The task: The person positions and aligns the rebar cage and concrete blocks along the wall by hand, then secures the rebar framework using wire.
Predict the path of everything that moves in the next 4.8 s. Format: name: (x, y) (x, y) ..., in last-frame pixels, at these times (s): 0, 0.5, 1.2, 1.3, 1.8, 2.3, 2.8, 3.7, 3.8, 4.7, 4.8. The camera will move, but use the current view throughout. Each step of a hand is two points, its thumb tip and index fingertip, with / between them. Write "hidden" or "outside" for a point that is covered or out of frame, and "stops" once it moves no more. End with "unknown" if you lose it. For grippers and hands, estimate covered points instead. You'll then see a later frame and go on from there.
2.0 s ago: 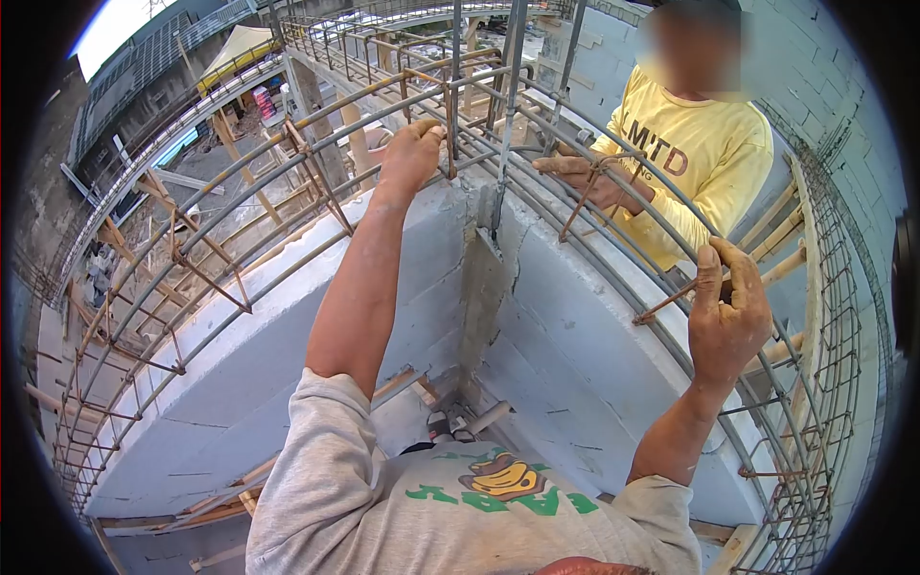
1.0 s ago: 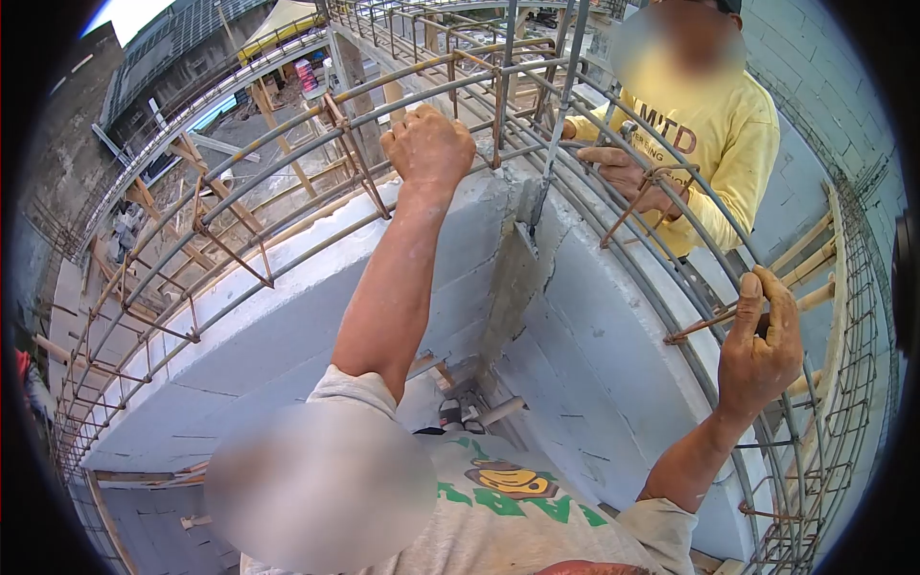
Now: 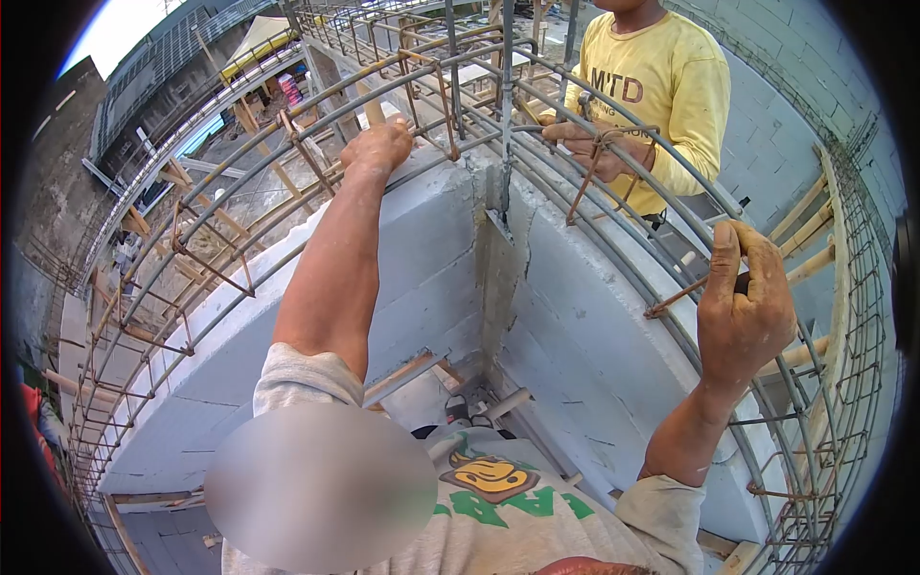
left hand: (402, 121)/(382, 140) (400, 125)/(386, 139) (411, 135)/(394, 143) (414, 138)/(392, 139) (422, 144)/(393, 144) (425, 144)/(396, 140) (426, 145)/(393, 144) (438, 146)/(392, 141) (447, 156)/(392, 137) (446, 165)/(395, 142) (447, 165)/(396, 141)
right hand: (722, 226)/(733, 228) (721, 226)/(731, 228) (719, 230)/(730, 230) (720, 226)/(729, 229) (699, 101)/(694, 123) outside outside (416, 69)/(451, 56) (442, 108)/(502, 96) (307, 22)/(345, 15) (290, 23)/(325, 18)

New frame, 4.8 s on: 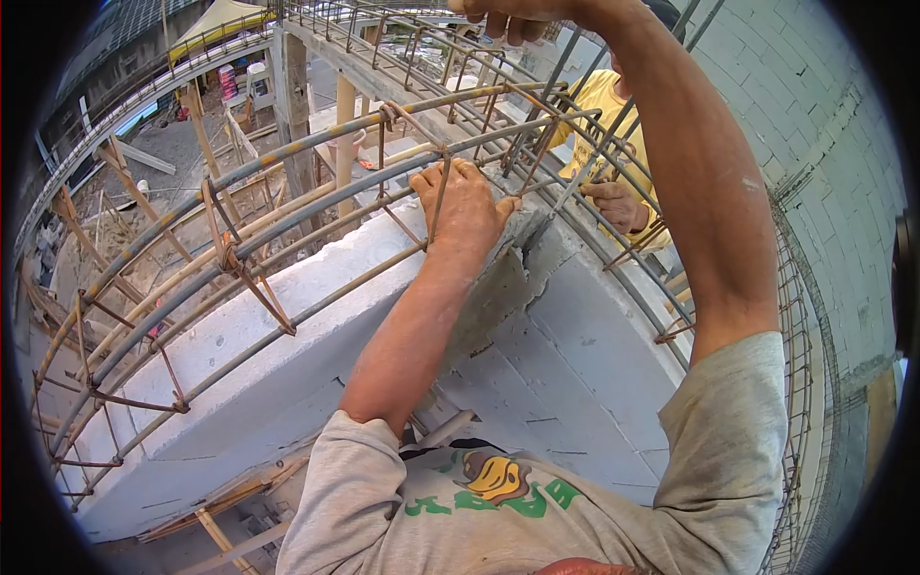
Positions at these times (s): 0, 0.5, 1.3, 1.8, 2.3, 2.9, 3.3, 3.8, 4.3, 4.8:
left hand: (512, 205)/(457, 168) (513, 205)/(457, 164) (509, 207)/(453, 165) (508, 207)/(455, 168) (511, 203)/(460, 172) (416, 222)/(363, 199) (457, 246)/(386, 203) (453, 253)/(383, 210) (442, 284)/(423, 252) (146, 387)/(133, 376)
right hand: (466, 7)/(479, 19) (563, 125)/(549, 142) (654, 156)/(644, 165) (670, 180)/(674, 187) (663, 184)/(669, 186) (655, 184)/(656, 191) (621, 116)/(624, 117) (600, 119)/(603, 116) (443, 247)/(456, 207) (391, 167)/(389, 199)

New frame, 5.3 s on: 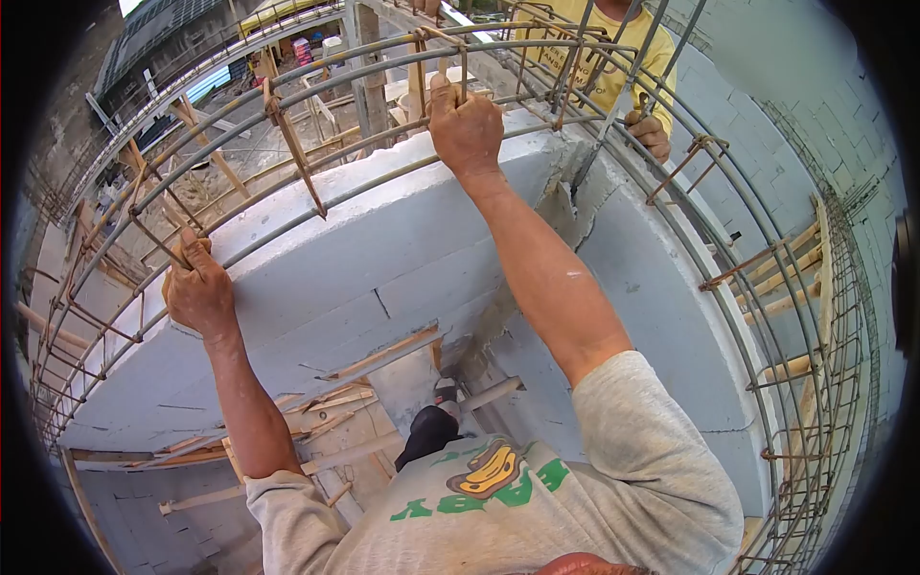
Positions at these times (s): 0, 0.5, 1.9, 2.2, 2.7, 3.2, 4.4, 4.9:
left hand: (192, 231)/(200, 241) (226, 240)/(196, 232) (228, 239)/(204, 226) (224, 242)/(199, 227) (224, 242)/(200, 225) (221, 392)/(198, 391) outside outside
right hand: (434, 81)/(439, 108) (435, 87)/(441, 110) (447, 83)/(454, 98) (452, 89)/(452, 106) (444, 109)/(456, 104) (309, 295)/(301, 282) unknown

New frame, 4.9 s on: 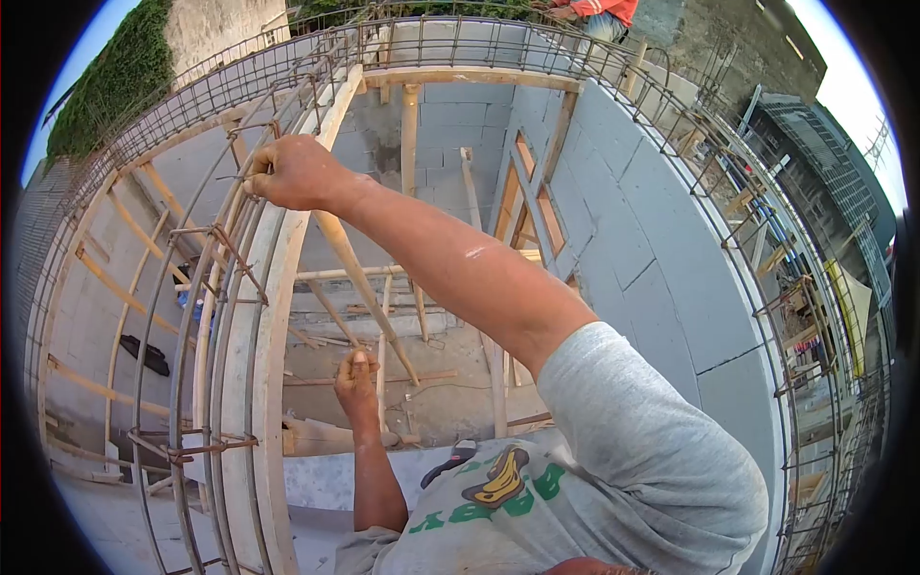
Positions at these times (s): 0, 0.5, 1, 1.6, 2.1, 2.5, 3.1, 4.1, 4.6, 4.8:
thin dark tie wire: (302, 280) (300, 278) (282, 267) (306, 257) (541, 317) (644, 371) (733, 475) (782, 510) stops
left hand: (357, 353)/(365, 351) (369, 364)/(376, 362) (385, 353)/(391, 351) (411, 334)/(419, 334) (513, 299)/(530, 304) (652, 351)/(646, 369) (722, 418)/(704, 417) (787, 370)/(792, 346) (796, 366)/(783, 356) (796, 365)/(783, 355)
right hand: (249, 186)/(257, 179) (260, 176)/(269, 173) (202, 149)/(215, 146) (205, 136)/(206, 134) (554, 314)/(554, 321) (637, 389)/(636, 383) (733, 481)/(724, 484) (784, 509)/(785, 515) stops

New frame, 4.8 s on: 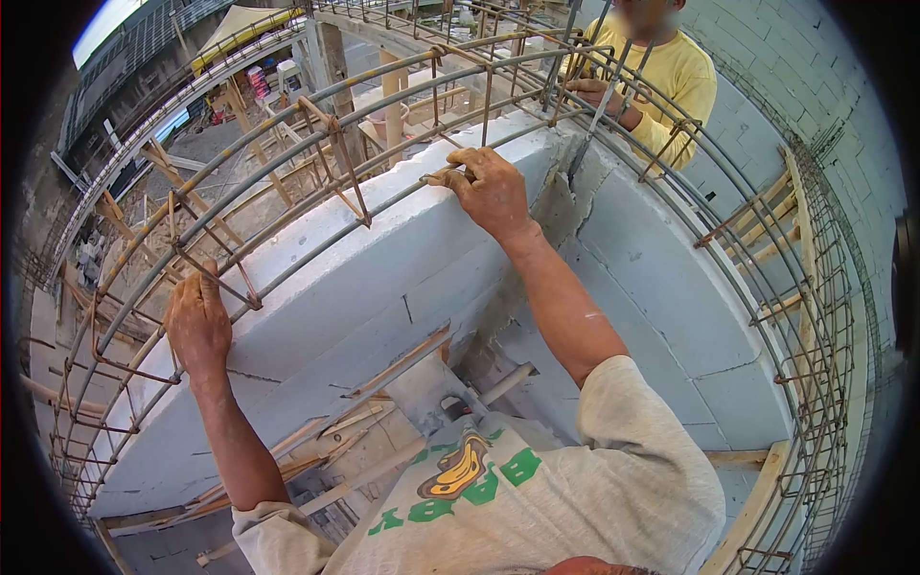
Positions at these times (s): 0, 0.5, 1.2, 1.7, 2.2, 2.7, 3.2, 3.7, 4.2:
thin dark tie wire: (437, 175) (446, 173) (455, 203) (556, 234) (586, 250) (613, 249) (617, 246) (632, 289) (628, 297)
left hand: (208, 267)/(204, 282) (213, 263)/(205, 283) (214, 270)/(206, 279) (265, 323)/(258, 308) (560, 183)/(536, 153) (587, 144)/(567, 124) (572, 103)/(547, 74) (546, 96)/(523, 78) (538, 114)/(521, 103)
right hand: (437, 178)/(453, 159) (433, 180)/(453, 156) (439, 202)/(468, 176) (547, 217)/(549, 234) (583, 235)/(585, 256) (611, 239)/(612, 257) (613, 230)/(618, 251) (600, 215)/(609, 246) (592, 221)/(601, 251)

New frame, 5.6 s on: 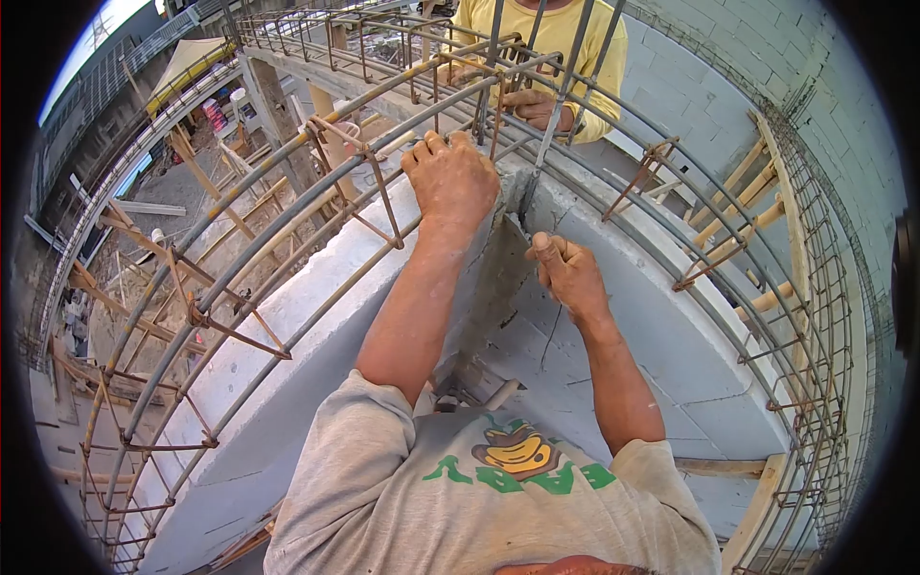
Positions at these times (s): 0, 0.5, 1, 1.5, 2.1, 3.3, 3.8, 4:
thin dark tie wire: (553, 325) (553, 334) (544, 327) (540, 324) (536, 329) (506, 334) (500, 330) (500, 317)
left hand: (472, 158)/(455, 146) (476, 147)/(456, 131) (495, 154)/(485, 131) (529, 195)/(523, 203) (538, 186)/(519, 170) (509, 244)/(512, 244) (506, 245)/(509, 254) (509, 245)/(512, 253)
right hand: (536, 234)/(532, 263) (536, 228)/(525, 265) (532, 221)/(520, 255) (528, 229)/(522, 248) (542, 216)/(537, 225) (522, 191)/(506, 197) (520, 198)/(529, 207) (514, 155)/(522, 151)

